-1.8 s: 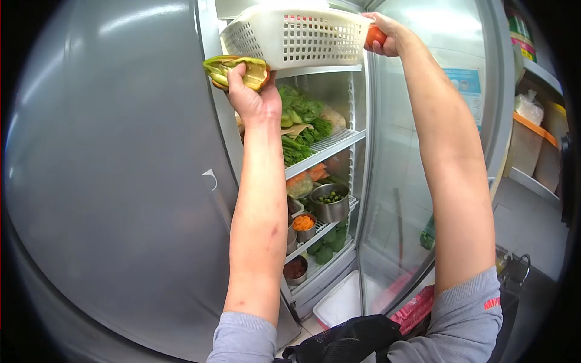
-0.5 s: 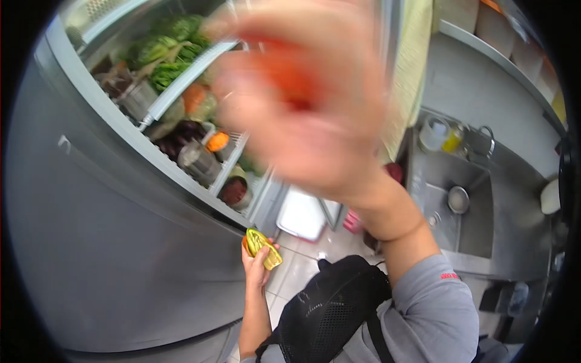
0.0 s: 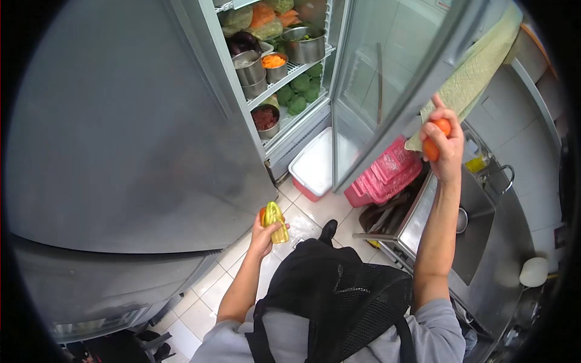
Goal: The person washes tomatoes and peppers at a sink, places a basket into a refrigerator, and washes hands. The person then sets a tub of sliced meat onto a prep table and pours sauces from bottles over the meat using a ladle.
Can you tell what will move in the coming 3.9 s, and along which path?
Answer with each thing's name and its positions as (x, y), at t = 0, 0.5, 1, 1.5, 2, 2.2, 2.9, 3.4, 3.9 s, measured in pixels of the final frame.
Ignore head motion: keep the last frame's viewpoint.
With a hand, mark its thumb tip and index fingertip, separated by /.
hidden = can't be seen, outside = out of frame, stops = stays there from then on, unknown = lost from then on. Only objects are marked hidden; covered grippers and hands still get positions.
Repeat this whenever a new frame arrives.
cut green pepper bunched with red produce: (274, 222) (307, 146) (263, 103) (364, 162) (456, 206) (459, 224) (397, 301) (231, 337) (164, 362)
orange-red tomatoes: (436, 138) (402, 184) (422, 242) (446, 226) (456, 240) (454, 255) (350, 320) (216, 323) (155, 357)
glass refrigerator door: (395, 82) (299, 59) (270, 31) (298, 41) (298, 41) (298, 41) hidden hidden hidden
left hand: (282, 225)/(273, 208) (312, 154)/(306, 132) (273, 106)/(260, 93) (383, 163)/(375, 151) (471, 210)/(470, 200) (473, 229)/(473, 219) (396, 311)/(397, 319) (219, 343)/(226, 349) outside
right hand: (432, 124)/(434, 116) (397, 179)/(397, 173) (426, 228)/(426, 229) (461, 216)/(461, 211) (478, 228)/(470, 229) (477, 243)/(471, 244) (373, 331)/(364, 326) (215, 347)/(219, 340) outside

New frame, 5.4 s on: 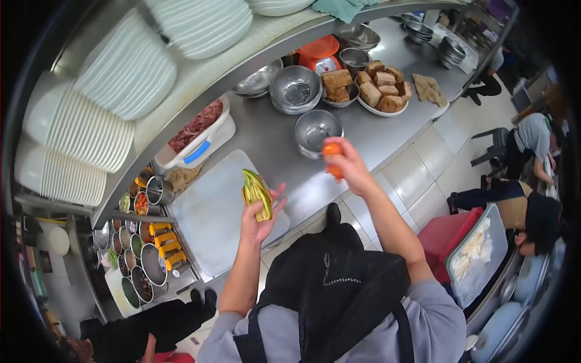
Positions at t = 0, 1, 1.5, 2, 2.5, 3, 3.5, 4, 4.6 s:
cut green pepper bunched with red produce: (256, 194) (326, 137) (326, 137) (293, 110) (249, 130) (242, 125) (234, 121) stops
orange-red tomatoes: (333, 159) (310, 138) (310, 138) (278, 108) (261, 122) (241, 133) (208, 152) (150, 193) hidden
small steel bowl: (319, 132) (321, 129) (316, 132) (283, 105) (250, 125) (238, 123) (234, 120) stops
white tub of sliced meat: (195, 134) (195, 134) (195, 134) (199, 142) (197, 157) (195, 159) (179, 157) stops
left hand: (264, 202)/(263, 177) (302, 127)/(291, 122) (293, 138)/(285, 137) (177, 149)/(186, 152) (162, 168)/(166, 165) (163, 173)/(169, 167) (257, 216)/(259, 214) (264, 255)/(266, 240) (221, 329)/(217, 325)
right hand: (326, 158)/(325, 146) (340, 122)/(341, 116) (335, 119)/(336, 115) (304, 98)/(305, 100) (258, 128)/(262, 127) (241, 119)/(247, 118) (224, 157)/(217, 151) (165, 231)/(154, 234) (217, 304)/(212, 306)

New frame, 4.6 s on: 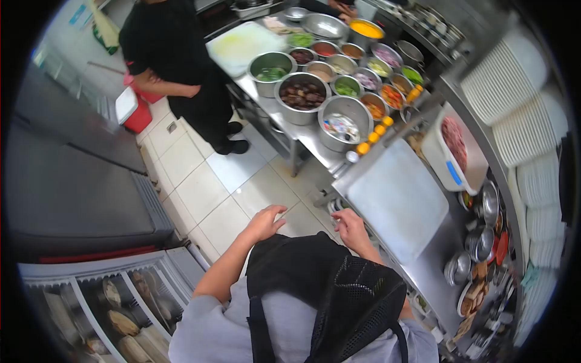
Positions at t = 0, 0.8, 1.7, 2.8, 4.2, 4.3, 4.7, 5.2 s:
left hand: (284, 217)/(284, 209) (144, 180)/(145, 180) (80, 122)/(83, 115) (91, 75)/(97, 70) (152, 17)/(150, 18) (154, 15)/(152, 16) (154, 17)/(156, 19) (152, 21)/(152, 21)
right hand: (341, 221)/(334, 215) (183, 150)/(185, 149) (105, 104)/(106, 109) (83, 49)/(85, 49) (153, 12)/(153, 13) (156, 11)/(156, 13) (156, 11)/(154, 13) (168, 19)/(169, 20)

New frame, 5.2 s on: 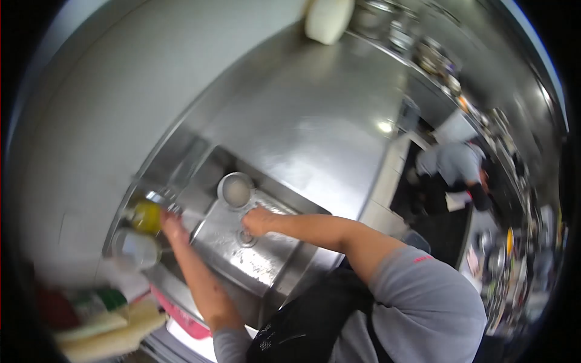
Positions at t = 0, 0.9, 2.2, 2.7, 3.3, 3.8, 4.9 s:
left hand: (171, 212)/(167, 204) (329, 158)/(321, 160) (410, 132)/(410, 130) (411, 126)/(408, 128) (462, 80)/(463, 79) (465, 92)/(466, 93) (478, 93)/(477, 95)
right hand: (248, 229)/(250, 226) (330, 155)/(326, 152) (411, 151)/(410, 154) (433, 120)/(429, 118) (463, 106)/(467, 109) (453, 97)/(453, 100) (472, 135)/(470, 135)

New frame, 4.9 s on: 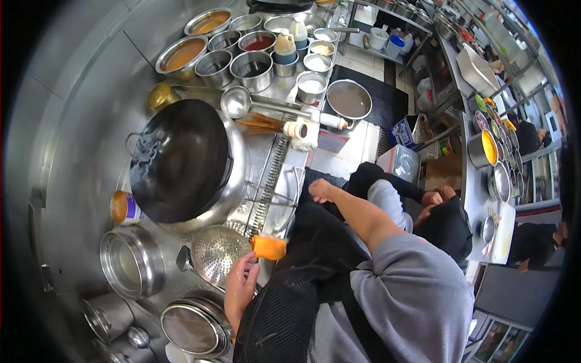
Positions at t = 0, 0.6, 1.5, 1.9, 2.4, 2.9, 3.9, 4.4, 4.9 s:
white tub of sliced meat: (478, 70) (478, 70) (478, 70) (478, 70) (478, 67) (473, 63) stops
left hand: (257, 266)/(252, 254) (283, 136)/(279, 130) (343, 83)/(342, 82) (386, 55)/(382, 57) (400, 41)/(398, 43) (452, 40)/(452, 43) (457, 32)/(455, 40) (445, 57)/(433, 58) (436, 80)/(426, 84)
right hand: (309, 192)/(309, 196) (343, 150)/(344, 154) (387, 114)/(385, 117) (452, 60)/(450, 64) (475, 66)/(474, 71) (484, 65)/(481, 73) (465, 53)/(460, 55) (426, 137)/(426, 139) (431, 163)/(431, 168)

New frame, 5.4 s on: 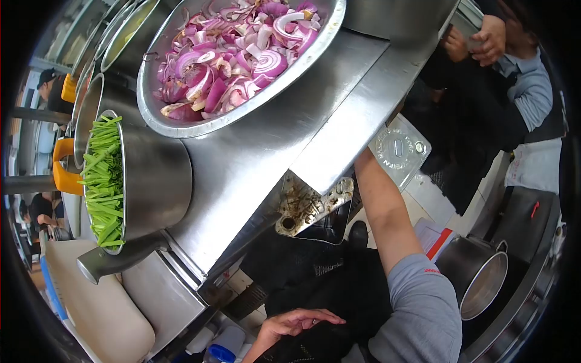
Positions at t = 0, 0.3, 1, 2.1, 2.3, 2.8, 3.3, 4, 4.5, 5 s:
dark sauce bottle with yellow cap: hidden hidden (380, 133) (342, 326) outside hidden hidden hidden hidden hidden
left hand: (294, 333)/(338, 320) (300, 331)/(341, 318) (299, 175)/(296, 164) (332, 337)/(317, 329) outside unknown
right hand: (341, 121)/(343, 115) (344, 115)/(340, 109) (372, 144)/(370, 137) (348, 335)/(355, 316) outside unknown

